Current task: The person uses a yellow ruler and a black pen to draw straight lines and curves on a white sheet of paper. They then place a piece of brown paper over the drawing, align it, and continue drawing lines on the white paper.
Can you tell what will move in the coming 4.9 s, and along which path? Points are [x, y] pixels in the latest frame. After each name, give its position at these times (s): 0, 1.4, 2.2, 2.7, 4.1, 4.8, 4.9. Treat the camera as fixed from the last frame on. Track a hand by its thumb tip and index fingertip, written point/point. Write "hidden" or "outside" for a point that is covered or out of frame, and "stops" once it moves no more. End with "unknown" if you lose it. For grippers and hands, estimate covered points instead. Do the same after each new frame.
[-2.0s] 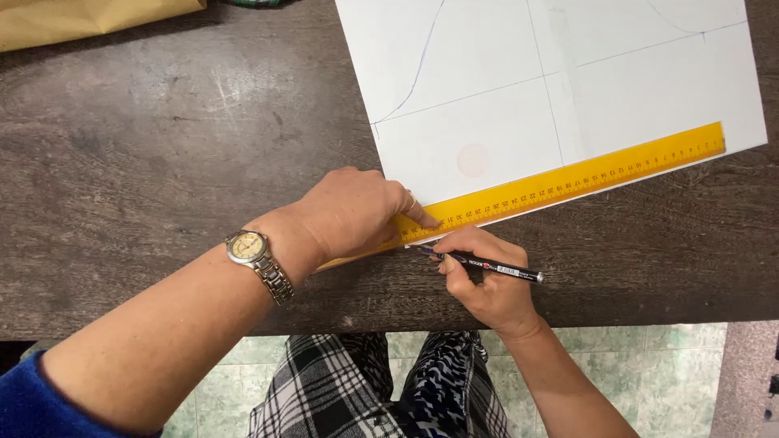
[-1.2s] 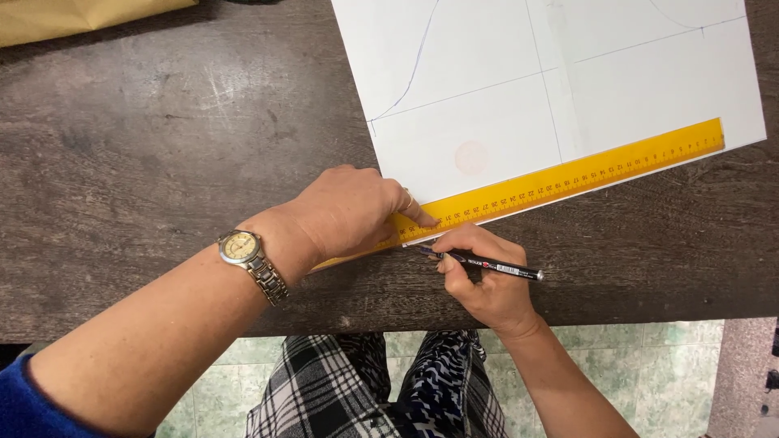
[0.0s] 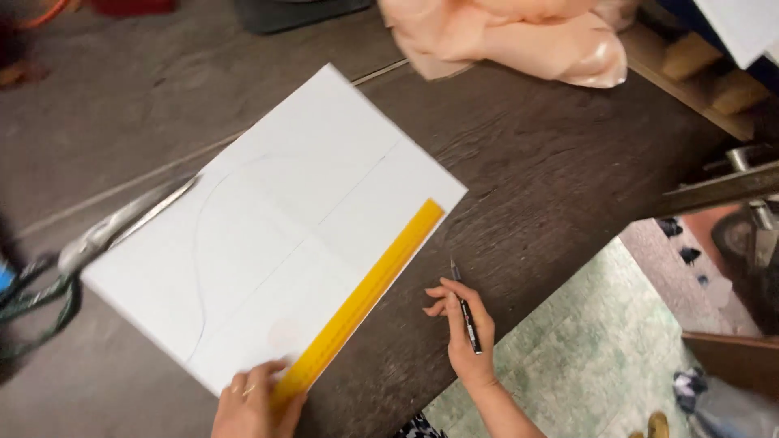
yellow ruler: [346, 320] [409, 198] [399, 187] [400, 185] [405, 196] [400, 188] [403, 187]
black pen: [466, 309] [474, 260] [477, 253] [478, 253] [478, 261] [482, 247] [487, 229]
left hand: [300, 399]/[279, 363] [388, 186]/[373, 153] [387, 189]/[372, 156] [387, 189]/[371, 158] [390, 186]/[373, 154] [421, 209]/[369, 159] [420, 211]/[373, 161]
right hand: [451, 302]/[439, 282] [452, 253]/[456, 240] [454, 247]/[459, 234] [457, 245]/[459, 236] [453, 252]/[460, 245] [458, 242]/[465, 229] [474, 225]/[469, 204]

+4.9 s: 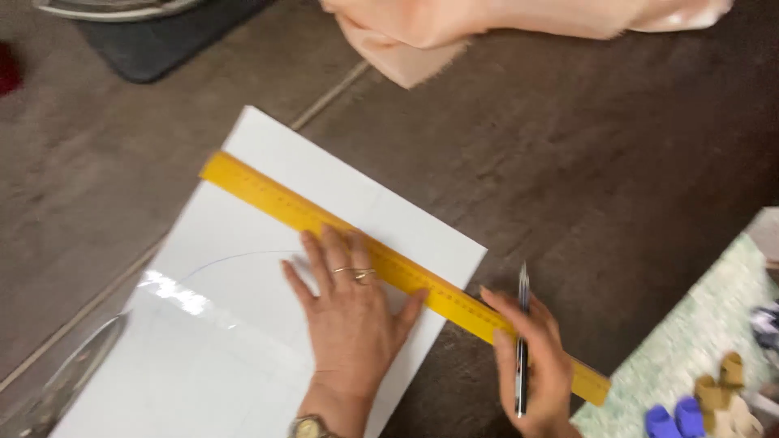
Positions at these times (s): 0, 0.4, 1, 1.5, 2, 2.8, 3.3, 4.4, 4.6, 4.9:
yellow ruler: [397, 271] [391, 265] [395, 268] [411, 278] [487, 320] outside outside outside outside outside
black pen: [522, 341] [418, 240] [493, 286] [527, 341] [556, 374] outside outside outside stops
white sheet of paper with drawn lines: [234, 341] [234, 341] [234, 341] [234, 341] [243, 379] [156, 415] stops
left hand: [427, 289]/[353, 233] [425, 286]/[351, 228] [426, 289]/[354, 231] [282, 366]/[259, 321] [241, 422]/[173, 400] outside outside outside outside outside
right hand: [502, 330]/[493, 297] [395, 238]/[378, 229] [460, 283]/[447, 280] [503, 368]/[497, 323] [526, 396]/[531, 347] outside outside outside stops

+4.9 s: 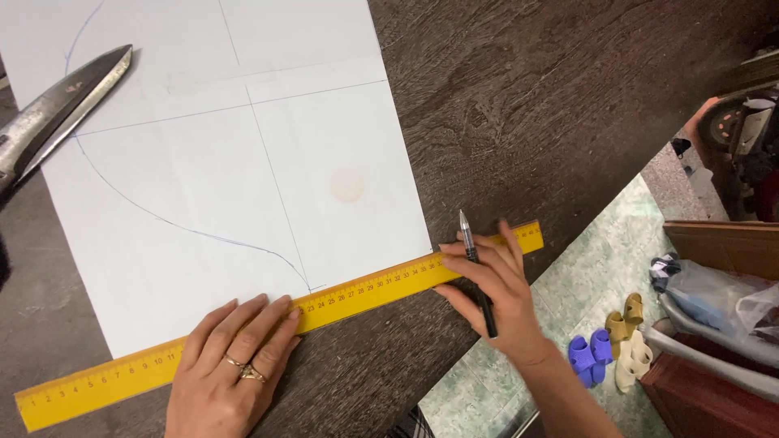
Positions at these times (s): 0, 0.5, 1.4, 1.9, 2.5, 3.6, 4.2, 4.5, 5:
black pen: [478, 274] [480, 244] [482, 252] stops
left hand: [300, 336]/[299, 309] [300, 341]/[295, 309] [299, 337]/[301, 306] [298, 338]/[300, 306] [288, 337]/[297, 306] [289, 339]/[297, 303] [289, 339]/[297, 304] [287, 339]/[297, 305] [279, 335]/[295, 302]
right hand: [435, 287]/[444, 262] [472, 269]/[453, 246] [435, 278]/[449, 248] stops

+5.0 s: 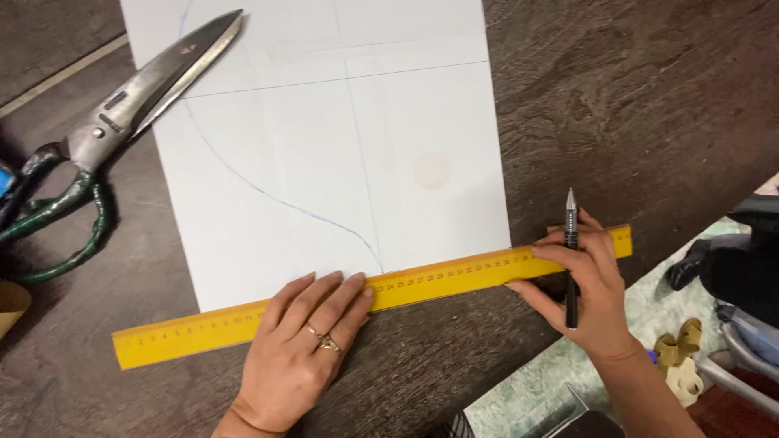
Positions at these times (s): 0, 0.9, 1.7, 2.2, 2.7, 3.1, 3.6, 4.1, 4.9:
yellow ruler: [389, 290] [380, 293] [385, 289] [382, 290] [374, 294] [365, 295] [371, 295] [383, 284] [598, 143]
black pen: [572, 258] [572, 258] [462, 263] [440, 267] [557, 248] [592, 244] [565, 248] [528, 258] [648, 224]
white sheet of paper with drawn lines: [321, 82] [321, 82] [321, 82] [321, 82] [321, 82] [321, 82] [321, 82] [321, 82] [297, 84]
left hand: [352, 316]/[372, 287] [428, 339]/[390, 290] [455, 320]/[393, 292] [439, 325]/[414, 290] [431, 327]/[467, 277] [427, 326]/[467, 277] [427, 325]/[466, 276] [352, 317]/[359, 279] [359, 297]/[348, 251]
right hand: [513, 281]/[532, 248] [510, 281]/[533, 250] [430, 269]/[410, 258] [412, 272]/[394, 271] [522, 248]/[504, 249] [554, 244]/[535, 241] [523, 248]/[509, 251] [492, 257]/[469, 227] [605, 206]/[633, 173]

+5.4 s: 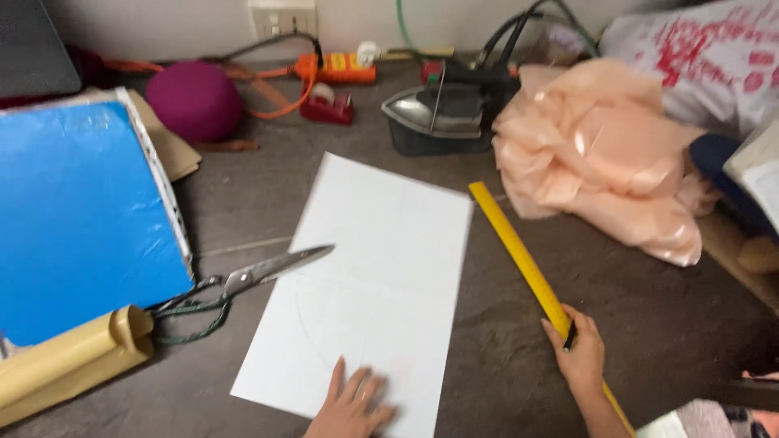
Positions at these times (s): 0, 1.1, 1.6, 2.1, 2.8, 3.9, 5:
yellow ruler: [544, 298] [538, 281] stops
black pen: [571, 333] [460, 328] [456, 344] [410, 336] [444, 301] stops
white sheet of paper with drawn lines: [365, 290] [377, 325] stops
brown paper pattern piece: [61, 363] [35, 376] outside [250, 437] [314, 373] [332, 383] outside
left hand: [387, 433]/[394, 407] [43, 401]/[6, 348] [183, 391]/[191, 364] [183, 433]/outside [360, 408]/[358, 363] outside outside
right hand: [547, 322]/[561, 307] [446, 338]/[440, 320] [434, 347]/[429, 330] [388, 354]/[387, 320] [356, 358]/[347, 332] [362, 372]/[340, 348] outside

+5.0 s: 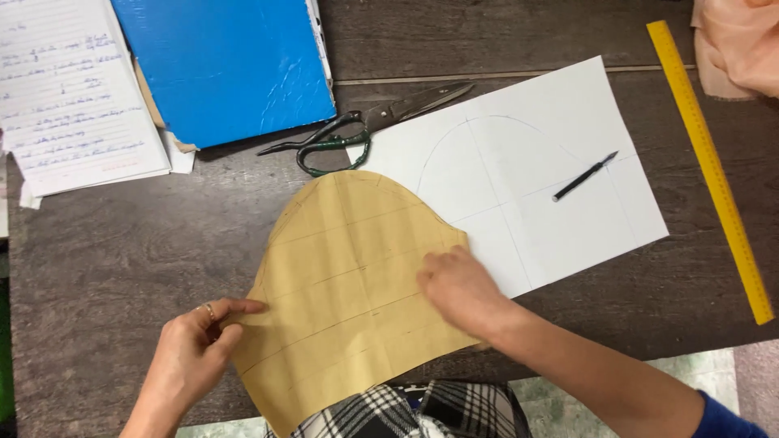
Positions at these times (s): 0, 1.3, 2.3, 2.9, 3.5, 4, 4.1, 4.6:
brown paper pattern piece: [359, 286] [419, 278] [422, 279] [430, 280] [428, 282] [430, 285] [429, 286] [430, 277]
left hand: [228, 334]/[263, 315] [442, 288]/[460, 251] [467, 290]/[479, 245] [456, 283]/[416, 201] [457, 283]/[418, 203] [454, 279]/[414, 198] [453, 279]/[412, 197] [406, 259]/[356, 204]
right hand: [439, 286]/[442, 295] [469, 273]/[483, 288] [485, 282]/[492, 293] stops

